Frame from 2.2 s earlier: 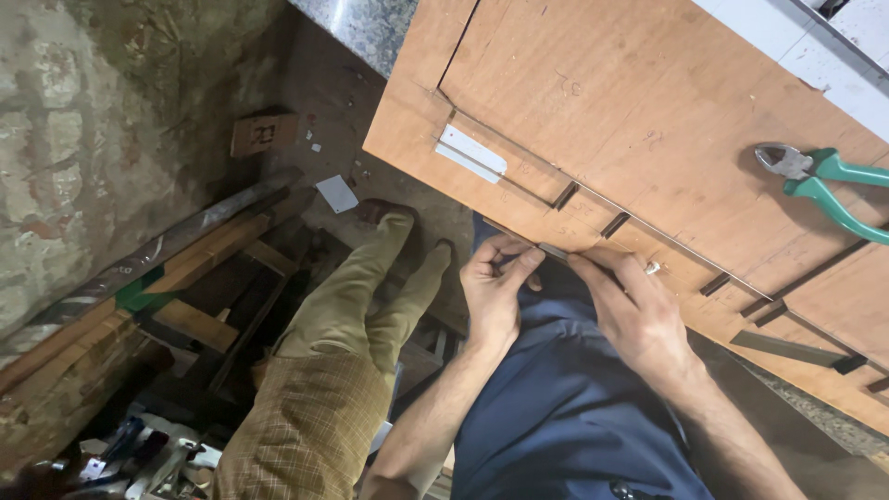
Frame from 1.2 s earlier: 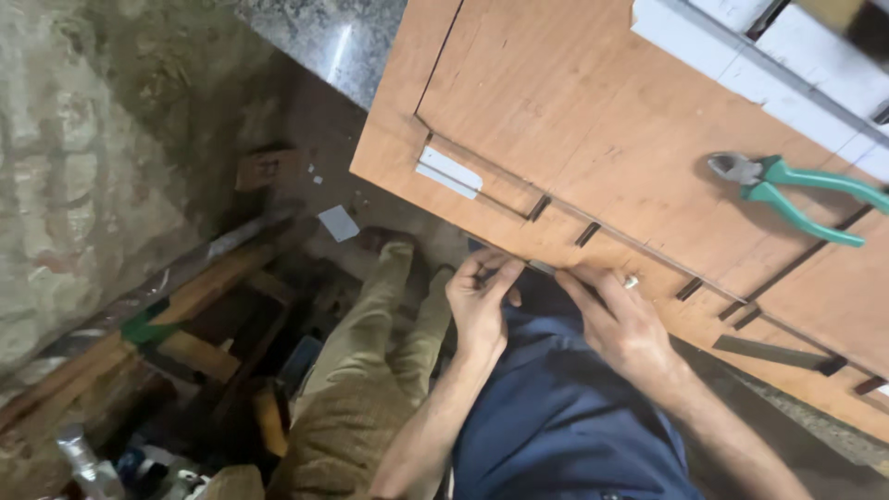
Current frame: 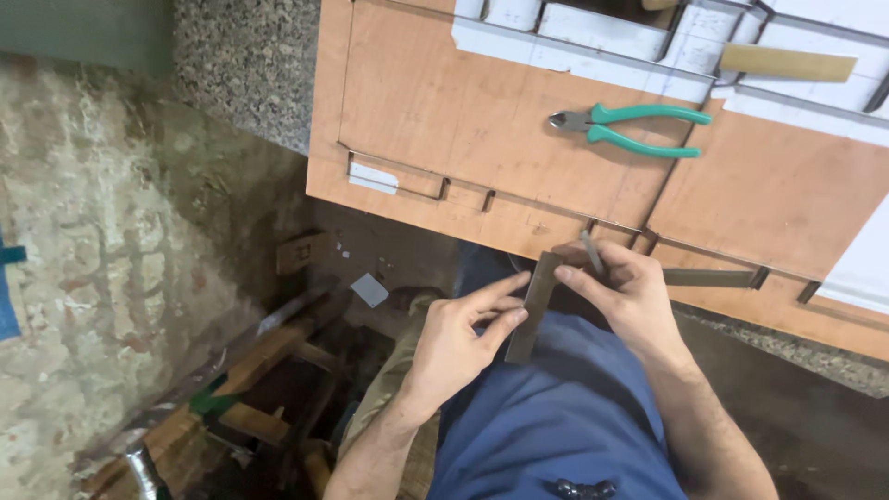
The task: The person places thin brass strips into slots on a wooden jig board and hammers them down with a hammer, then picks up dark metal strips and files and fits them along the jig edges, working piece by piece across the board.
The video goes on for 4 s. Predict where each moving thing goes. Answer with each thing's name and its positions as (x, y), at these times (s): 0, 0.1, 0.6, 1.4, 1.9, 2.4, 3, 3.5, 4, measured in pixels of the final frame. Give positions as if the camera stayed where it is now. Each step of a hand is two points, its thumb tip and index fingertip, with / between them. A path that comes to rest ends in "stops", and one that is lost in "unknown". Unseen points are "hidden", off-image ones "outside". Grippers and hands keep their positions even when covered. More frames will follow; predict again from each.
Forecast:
small metal file: (593, 254) (607, 256) (617, 271) (577, 275) (627, 118) outside (639, 130) (658, 85) (703, 92)
thin brass strip: (532, 307) (535, 306) (545, 286) (521, 233) (527, 228) stops
thin brass strip: (611, 8) (611, 8) (611, 8) (611, 8) (594, 17) (598, 23) outside outside outside
left hand: (520, 314)/(521, 274) (515, 305)/(516, 265) (490, 288)/(497, 261) (464, 197)/(466, 177) (553, 65)/(571, 27) (548, 68)/(578, 36) (552, 53)/(557, 45) (575, 49)/(578, 40) (587, 47)/(592, 46)
right hand: (563, 274)/(559, 248) (574, 273)/(570, 252) (585, 282)/(586, 274) (556, 263)/(558, 259) (605, 102)/(641, 90) outside (637, 147)/(650, 110) (652, 90)/(661, 57) (692, 82)/(698, 84)

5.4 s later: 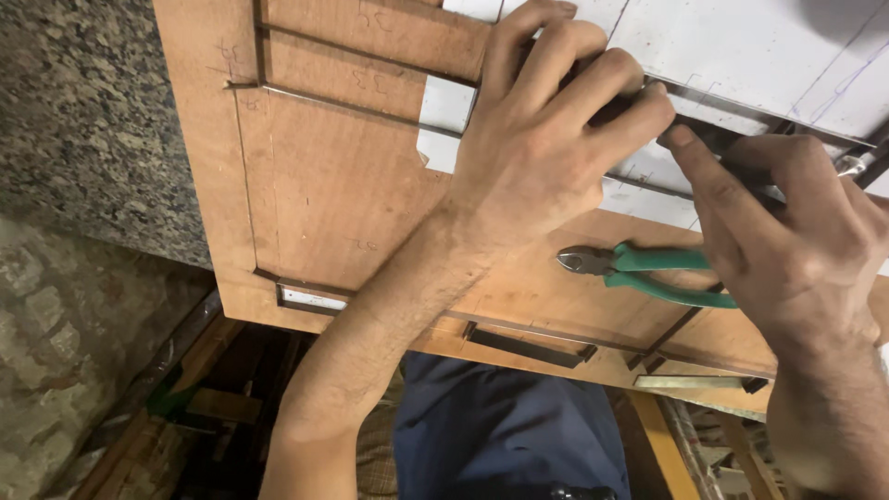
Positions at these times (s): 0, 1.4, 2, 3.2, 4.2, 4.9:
small metal file: (743, 181) (819, 223) (786, 194) (788, 192) (663, 352) (633, 369)
thin brass strip: (690, 128) (699, 127) (703, 128) (700, 123) (569, 311) (445, 238)
left hand: (624, 108)/(648, 105) (629, 105)/(668, 94) (621, 108)/(661, 99) (607, 101)/(670, 83) (524, 308)/(543, 264) (475, 209)/(477, 177)
right hand: (703, 165)/(685, 140) (764, 173)/(749, 142) (738, 173)/(712, 143) (751, 165)/(740, 141) (633, 345)/(627, 326) (609, 365)/(626, 334)

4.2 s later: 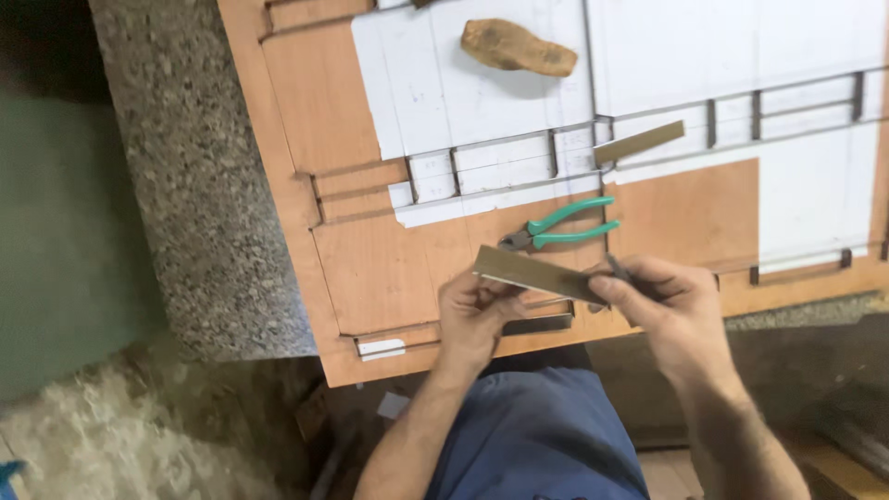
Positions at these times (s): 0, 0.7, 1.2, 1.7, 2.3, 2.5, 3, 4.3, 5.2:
small metal file: (625, 276) (625, 307) (576, 310) (533, 313) (488, 345) (492, 341) (440, 356) (451, 355) (523, 324)
thin brass strip: (542, 275) (454, 289) (451, 347) (468, 339) (474, 351) (463, 354) (426, 366) (433, 373) (459, 331)
left hand: (524, 299)/(515, 261) (474, 268)/(466, 249) (460, 331)/(454, 326) (474, 343)/(469, 334) (493, 353)/(485, 351) (475, 359)/(469, 355) (432, 370)/(424, 369) (436, 374)/(428, 373) (456, 354)/(452, 331)
right hand: (602, 281)/(594, 274) (600, 306)/(602, 283) (585, 332)/(585, 313) (558, 326)/(536, 305) (514, 349)/(498, 338) (517, 345)/(501, 336) (470, 357)/(451, 347) (483, 353)/(452, 346) (510, 347)/(500, 335)

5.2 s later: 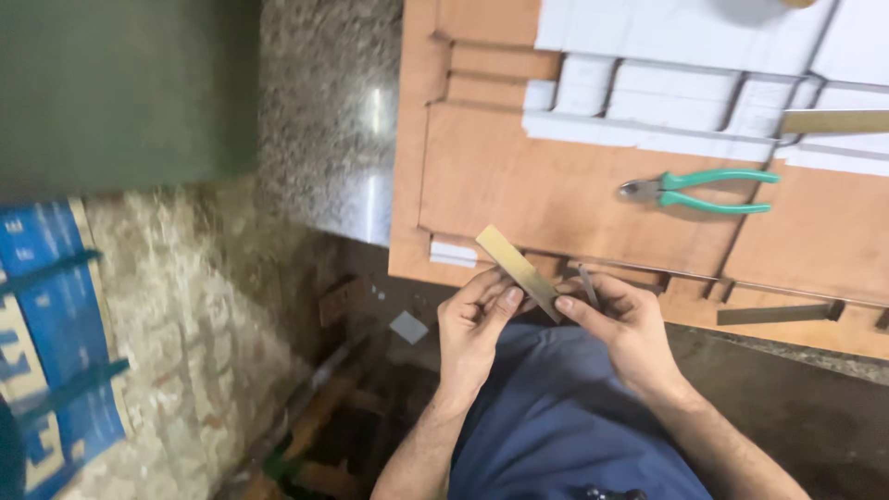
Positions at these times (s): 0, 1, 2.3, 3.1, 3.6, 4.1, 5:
small metal file: (589, 287) (607, 262) (590, 297) (604, 302) (603, 304) (607, 306) (594, 293)
thin brass strip: (522, 272) (546, 225) (558, 234) stops
left hand: (515, 293)/(517, 270) (533, 237)/(543, 213) (531, 246)/(557, 230) (531, 250)/(564, 234) stops
right hand: (567, 304)/(561, 290) (605, 267)/(603, 256) (579, 263)/(594, 264) (585, 268)/(602, 273) (587, 265)/(602, 263) (600, 270)/(608, 266) (582, 252)/(596, 261)

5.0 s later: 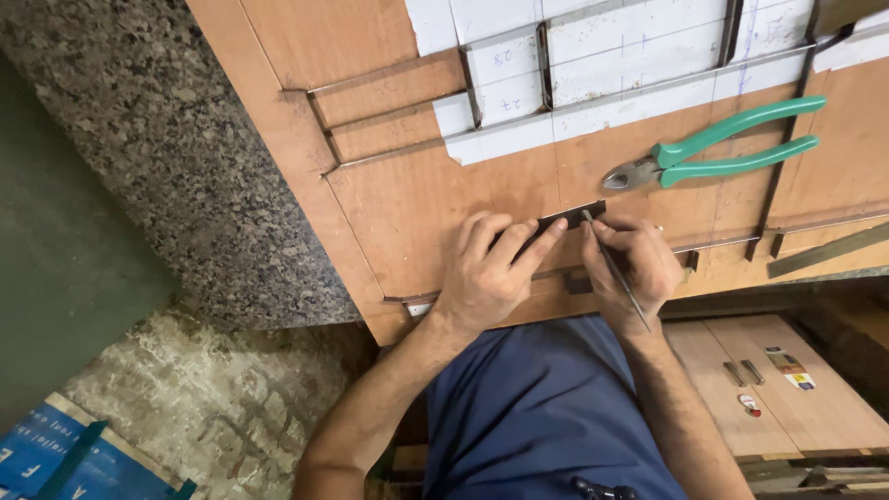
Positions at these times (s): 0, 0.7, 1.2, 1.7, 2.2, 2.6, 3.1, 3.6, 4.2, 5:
small metal file: (617, 271) (608, 278) (647, 262) (751, 306) (740, 294) (731, 285) (721, 275) (805, 243) (717, 156) (693, 107)
thin brass strip: (579, 285) (579, 285) (579, 285) (579, 285) (579, 285) (628, 282) (665, 253) (630, 222) stops
thin brass strip: (556, 222) (556, 220) (558, 223) (560, 239) (594, 285) (605, 292) (601, 279) (643, 237) (634, 242) (634, 242)
left hand: (527, 247)/(561, 219) (524, 243)/(556, 217) (534, 236)/(550, 207) (541, 238)/(542, 222) (564, 279)/(558, 255) (572, 288)/(568, 263) (562, 265)/(559, 242) (574, 206)/(573, 187) outside outside
right hand: (588, 224)/(608, 234) (585, 229)/(605, 246) (624, 213)/(638, 223) (729, 250)/(731, 262) (647, 280)/(663, 257) (624, 274)/(626, 251) (658, 246)/(664, 223) (761, 196)/(768, 180) (693, 156)/(717, 93) (722, 60)/(729, 36)

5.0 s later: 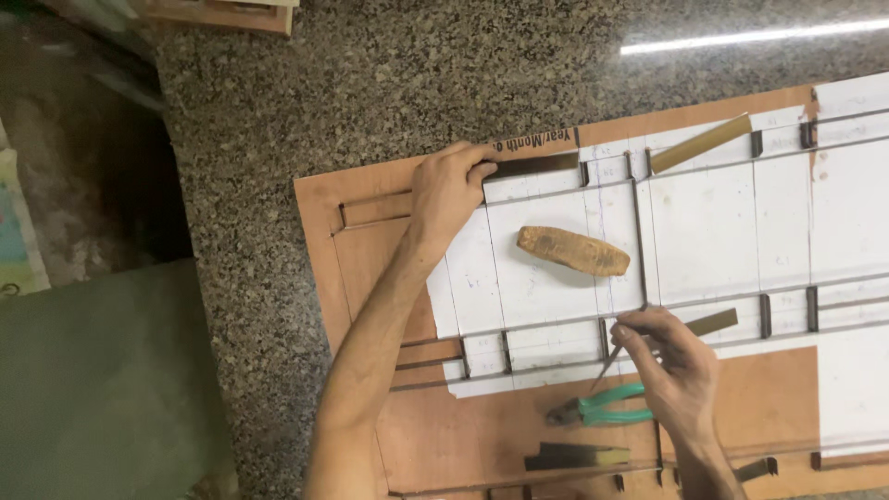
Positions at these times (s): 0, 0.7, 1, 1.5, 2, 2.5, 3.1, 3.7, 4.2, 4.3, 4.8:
small metal file: (610, 361) (622, 337) (650, 302) (583, 165) (588, 169) (590, 171) (582, 170) (580, 170) (631, 158) (646, 161) (661, 315)
thin brass strip: (531, 165) (531, 169) (537, 169) (538, 170) (543, 167) (543, 167) (541, 166) (543, 167) (551, 164) (552, 164) (561, 307)
left hand: (492, 162)/(495, 152) (495, 170)/(498, 159) (510, 179)/(506, 162) (520, 177)/(524, 165) (531, 177)/(525, 164) (530, 177)/(526, 164) (530, 173)/(526, 160) (530, 176)/(524, 167) (527, 172)/(522, 163) (523, 179)/(519, 163) (518, 311)/(521, 292)
right hand: (621, 335)/(623, 321) (625, 322)/(616, 301) (618, 266)/(618, 242) (590, 184)/(567, 171) (578, 184)/(566, 173) (582, 188)/(566, 175) (571, 184)/(563, 178) (566, 188)/(556, 178) (613, 160)/(602, 149) (622, 171)/(618, 152) (628, 323)/(644, 283)

